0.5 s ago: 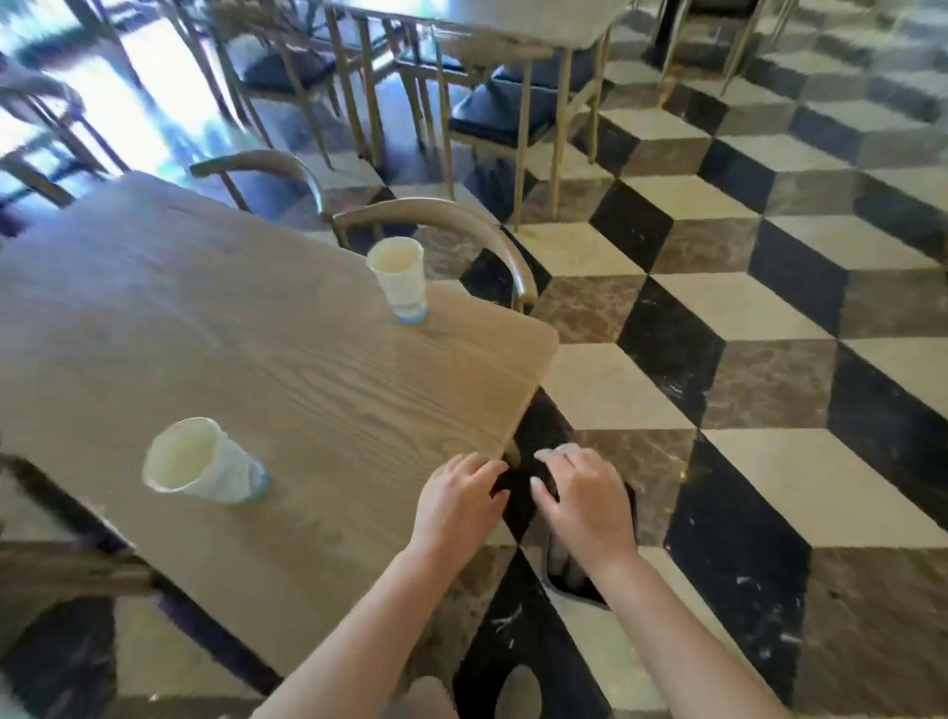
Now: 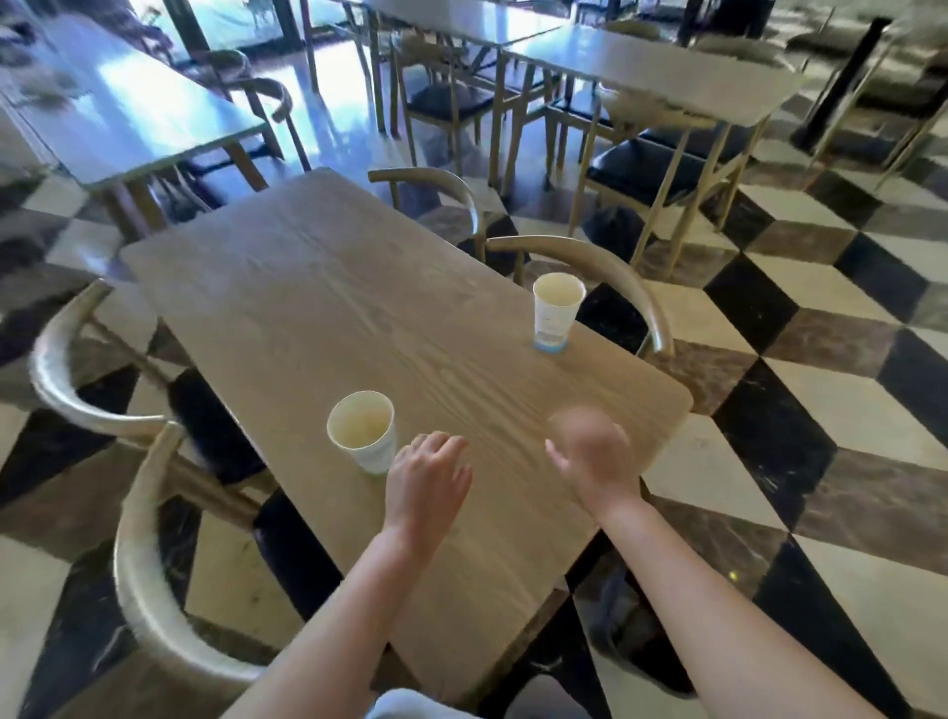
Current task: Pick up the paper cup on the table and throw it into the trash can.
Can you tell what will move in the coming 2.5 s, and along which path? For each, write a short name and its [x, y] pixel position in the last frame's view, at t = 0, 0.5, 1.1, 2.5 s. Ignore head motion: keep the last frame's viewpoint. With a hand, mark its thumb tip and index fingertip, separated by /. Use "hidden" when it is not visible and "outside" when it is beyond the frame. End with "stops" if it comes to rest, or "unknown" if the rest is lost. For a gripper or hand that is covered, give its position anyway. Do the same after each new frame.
white paper cup with blue base: [364, 431] [366, 427] [369, 432] [722, 558]
white paper cup with blue base: [555, 311] [558, 304] [554, 309] [823, 596]
left hand: [463, 472]/[461, 455] [402, 456]/[385, 426] [392, 460]/[394, 453] [739, 554]/[744, 552]
right hand: [549, 442]/[554, 420] [567, 333]/[565, 304] [575, 325]/[570, 326] [841, 636]/[846, 633]

